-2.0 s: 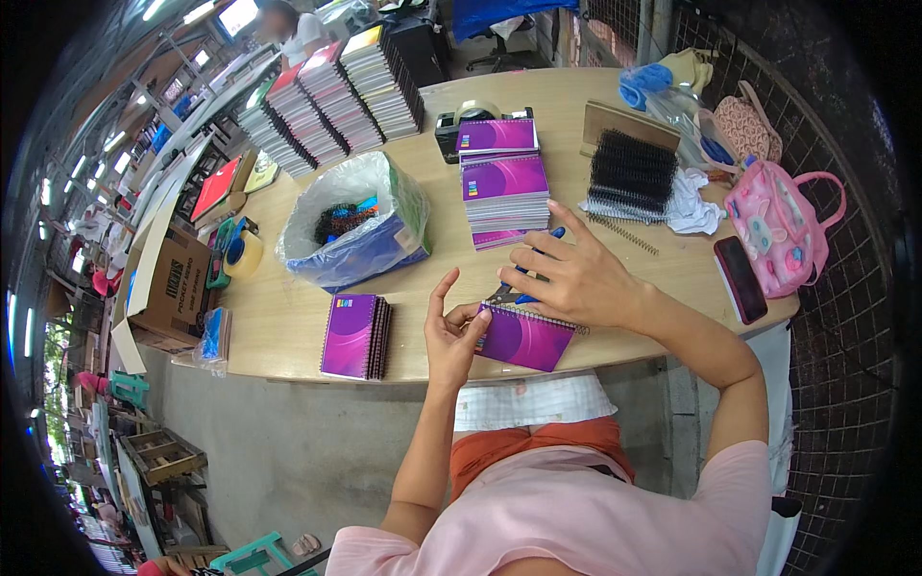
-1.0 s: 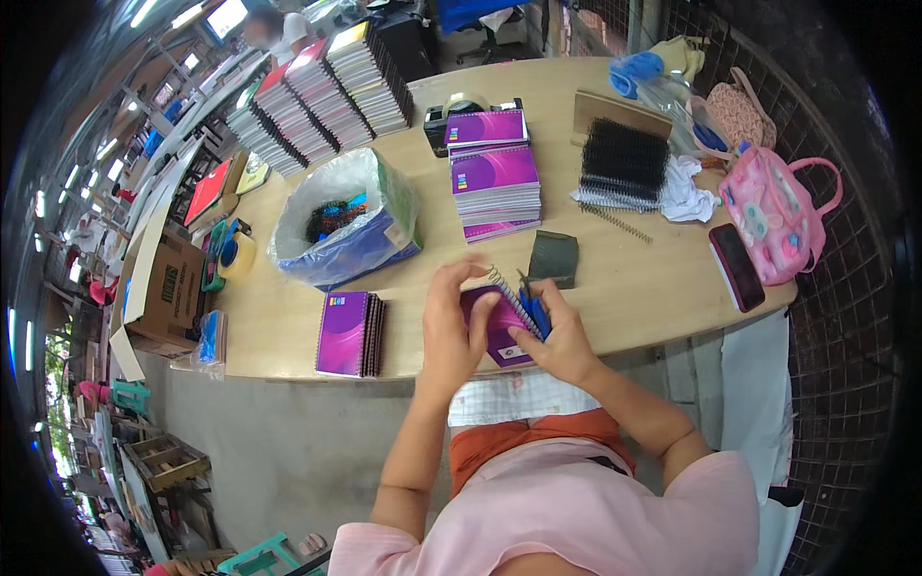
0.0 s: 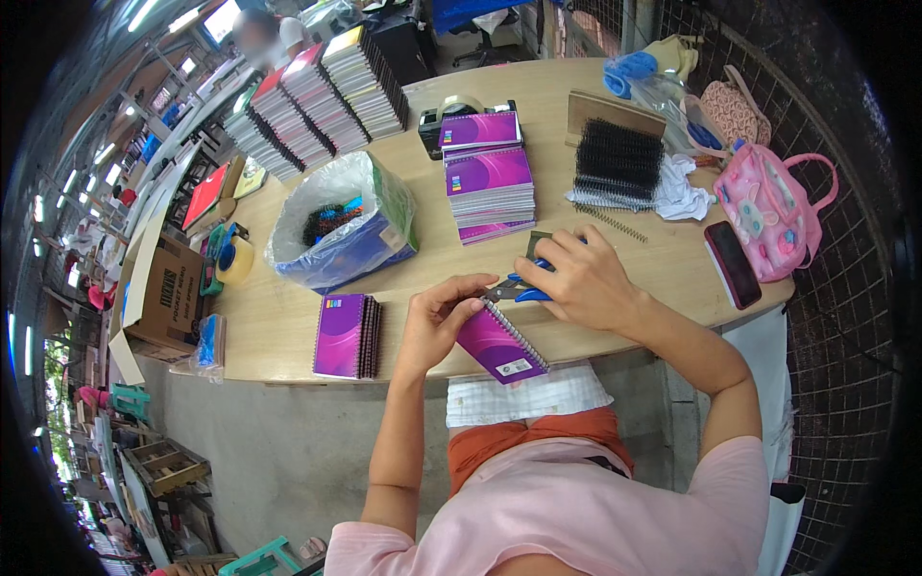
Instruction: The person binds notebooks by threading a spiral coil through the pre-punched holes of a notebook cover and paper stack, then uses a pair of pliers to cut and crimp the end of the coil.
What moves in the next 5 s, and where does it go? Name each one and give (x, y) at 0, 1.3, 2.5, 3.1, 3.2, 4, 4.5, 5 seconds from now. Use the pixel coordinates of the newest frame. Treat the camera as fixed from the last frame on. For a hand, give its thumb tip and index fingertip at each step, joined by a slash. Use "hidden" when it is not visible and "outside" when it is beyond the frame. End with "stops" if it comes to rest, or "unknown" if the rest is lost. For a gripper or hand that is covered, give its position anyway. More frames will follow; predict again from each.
purple notebook: (500, 344) (498, 342) (419, 251) (335, 341) (331, 340) (350, 330) (336, 338) (336, 338)
purple notebook: (487, 171) (487, 171) (487, 171) (487, 171) (487, 171) (487, 171) (484, 173) (475, 266)
blue-handled pliers: (524, 285) (507, 275) (533, 310) (604, 274) (630, 269) (628, 273) (636, 274) (636, 274)
left hand: (483, 303)/(491, 277) (476, 298)/(470, 276) (368, 194)/(383, 187) (302, 325)/(286, 289) (302, 314)/(299, 288) (321, 308)/(314, 286) (447, 173)/(435, 181) (425, 276)/(419, 226)
right hand: (536, 295)/(521, 264) (529, 275)/(501, 250) (549, 279)/(504, 291) (590, 292)/(595, 250) (622, 285)/(627, 245) (626, 283)/(629, 250) (555, 278)/(563, 225) (608, 218)/(609, 205)

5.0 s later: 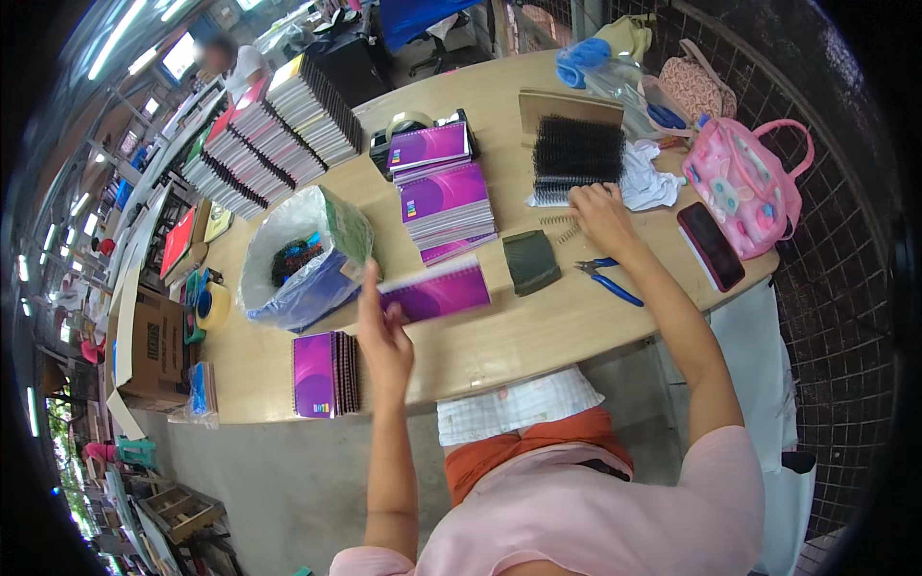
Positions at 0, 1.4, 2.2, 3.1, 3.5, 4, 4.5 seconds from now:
purple notebook: (435, 292) (483, 318) (484, 317) (489, 317) (490, 322) (504, 324) (511, 321)
dark green rubber pad: (530, 262) (530, 262) (530, 262) (530, 262) (524, 256) (521, 282) (518, 294)
metal spiral coil: (568, 230) (582, 283) (560, 294) (539, 302) (537, 311) (540, 324) (546, 322)
left hand: (390, 306)/(375, 259) (467, 317)/(455, 315) (473, 318)/(462, 312) (475, 321)/(463, 313) (485, 323)/(461, 314) (498, 325)/(467, 312) (500, 323)/(472, 308)
right hand: (573, 217)/(572, 203) (531, 303)/(521, 291) (514, 312)/(517, 296) (517, 312)/(504, 283) (536, 291)/(513, 270) (519, 284)/(516, 293) (506, 296)/(508, 294)

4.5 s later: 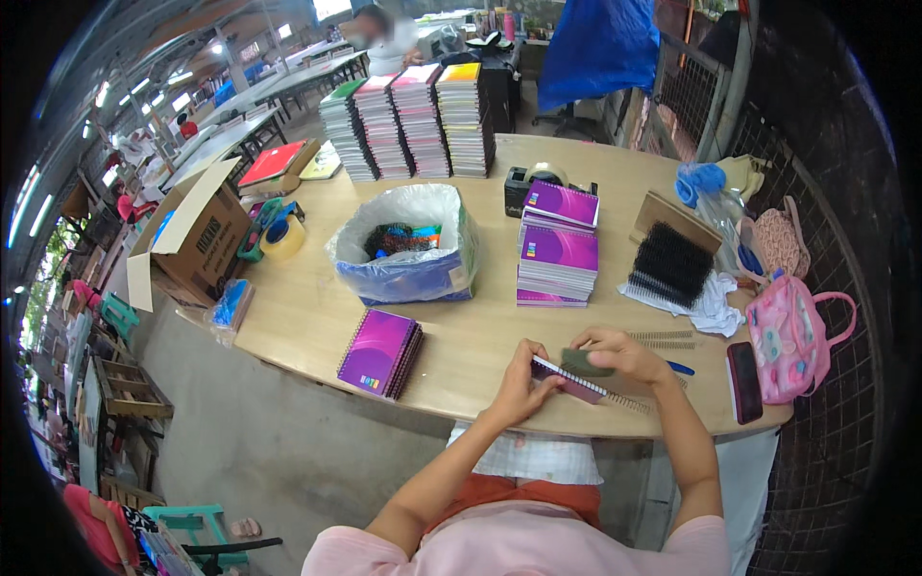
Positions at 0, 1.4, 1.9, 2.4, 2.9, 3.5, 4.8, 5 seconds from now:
purple notebook: (569, 382) (558, 381) (559, 382) (537, 389) (542, 391) (529, 388) (540, 395) (541, 397)
blue-handled pliers: (676, 369) (676, 369) (676, 369) (658, 371) (635, 330) (635, 333) (590, 335) (557, 354)
dark green rubber pad: (585, 361) (565, 343) (552, 342) (551, 350) stops
metal spiral coil: (601, 393) (578, 381) (572, 375) (553, 371) (559, 373) (545, 368) (557, 377) (558, 381)
left hand: (559, 379)/(544, 357) (531, 357)/(524, 327) (529, 358)/(522, 324) (504, 364)/(488, 324) (514, 363)/(498, 324) (500, 362)/(480, 326) (517, 366)/(498, 322) (517, 364)/(497, 322)
right hand: (582, 358)/(579, 357) (557, 334)/(555, 352) (548, 344)/(548, 342) (648, 377)/(662, 352) (628, 339)/(631, 324) (628, 356)/(637, 323) (561, 356)/(548, 340) (562, 367)/(554, 341)

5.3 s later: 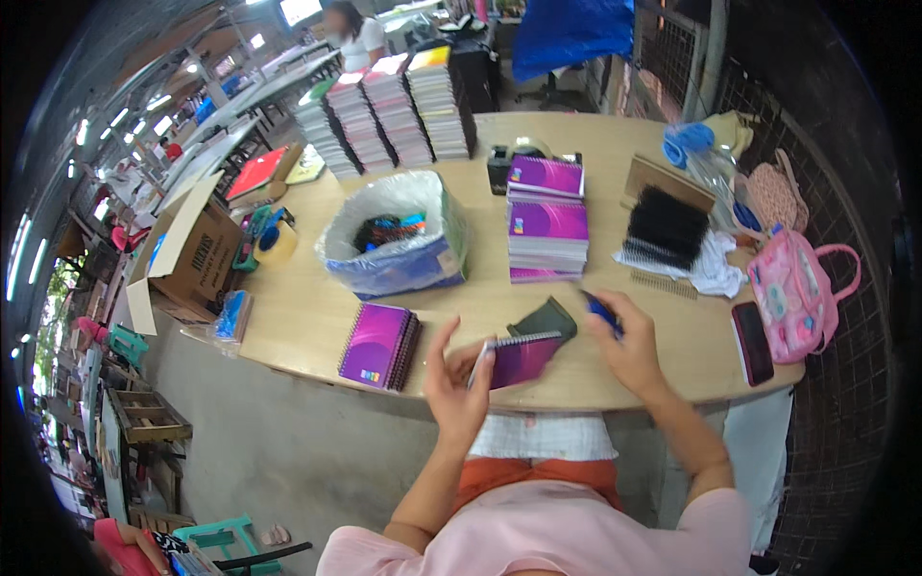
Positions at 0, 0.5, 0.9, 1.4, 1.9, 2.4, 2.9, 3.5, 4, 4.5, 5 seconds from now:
purple notebook: (516, 361) (523, 366) (527, 379) (521, 377) (515, 376) (387, 227) (379, 309) (373, 342) stops
purple notebook: (547, 220) (547, 220) (547, 220) (547, 220) (547, 220) (547, 220) (547, 220) (547, 220) (547, 220) (544, 223) (511, 218)
blue-handled pliers: (601, 311) (558, 356) (559, 328) (560, 319) (553, 339) (592, 317) (622, 340) (632, 343) (655, 335) stops
metal spiral coil: (524, 338) (534, 346) (535, 366) (530, 361) (531, 357) (388, 201) (384, 296) hidden hidden hidden hidden
left hand: (493, 361)/(457, 324) (513, 335)/(508, 315) (507, 337)/(521, 304) (505, 338)/(507, 310) (500, 330)/(498, 306) (350, 206)/(333, 185) (336, 322)/(338, 308) (404, 374)/(356, 340) (415, 351)/(361, 312) (508, 223)/(489, 217) (488, 224)/(472, 220)
right hand: (578, 330)/(579, 309) (533, 372)/(548, 339) (554, 342)/(556, 301) (565, 329)/(559, 299) (545, 359)/(549, 324) (570, 334)/(577, 310) (606, 354)/(603, 342) (623, 358)/(637, 333) (657, 483)/(644, 427) outside (649, 362)/(637, 349)

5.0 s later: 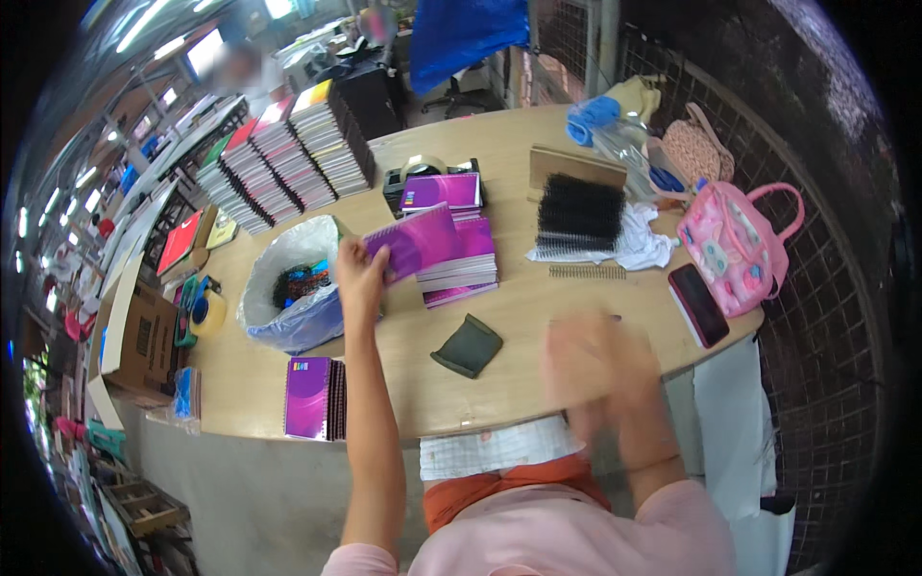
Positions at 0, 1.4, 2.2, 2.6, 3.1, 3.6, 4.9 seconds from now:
purple notebook: (413, 242) (484, 382) (469, 388) (465, 388) (483, 376) (488, 377) (484, 400)
dark green rubber pad: (467, 346) (467, 346) (465, 348) (503, 367) (508, 348) (500, 349) (479, 341)
metal spiral coil: (586, 274) (547, 360) (507, 375) (529, 381) (539, 372) (514, 373) (493, 381)
left hand: (394, 252)/(378, 250) (458, 380)/(450, 376) (450, 392)/(437, 388) (458, 383)/(429, 375) (477, 378)/(449, 364) (484, 378)/(454, 361) (456, 385)/(416, 333)
right hand: (571, 376)/(556, 364) (529, 375)/(524, 358) (466, 363)/(477, 331) (512, 355)/(496, 352) (526, 339)/(512, 341) (502, 350)/(500, 351) (555, 358)/(557, 325)

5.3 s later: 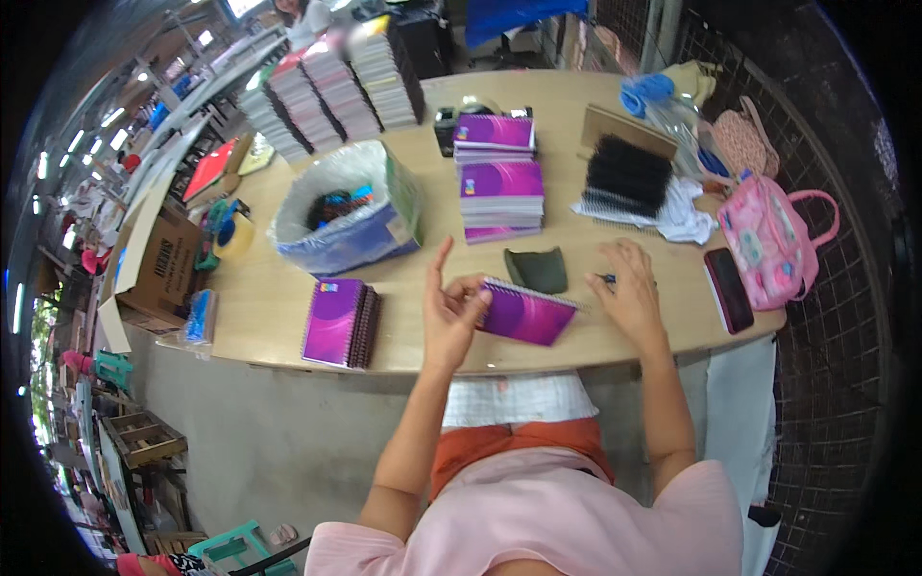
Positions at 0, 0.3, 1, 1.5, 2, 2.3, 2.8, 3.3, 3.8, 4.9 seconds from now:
purple notebook: (526, 312) (525, 310) (524, 322) (505, 292) (495, 332) (488, 329) (487, 313) (503, 337) (506, 337) (511, 332)
blue-handled pliers: (614, 281) (625, 275) (511, 260) (534, 291) (545, 333) (566, 302) (560, 287) (532, 261) (538, 249) (563, 254)
metal spiral coil: (536, 294) (538, 292) (539, 304) (535, 279) (511, 310) (506, 314) (505, 297) (514, 321) (517, 322) (522, 314)
left hand: (492, 295)/(448, 242) (492, 290)/(453, 235) (489, 291)/(446, 239) (523, 355)/(526, 340) (476, 299)/(484, 277) (463, 294)/(475, 267) (457, 277)/(463, 242) (480, 298)/(484, 256) (485, 302)/(486, 262) (495, 298)/(497, 270)
right hand: (591, 281)/(603, 254) (612, 287)/(625, 262) (535, 277)/(535, 253) (541, 304)/(540, 283) (528, 325)/(536, 299) (553, 300)/(566, 269) (545, 292)/(563, 234) (522, 281)/(519, 238) (527, 272)/(520, 236) (549, 260)/(545, 243)

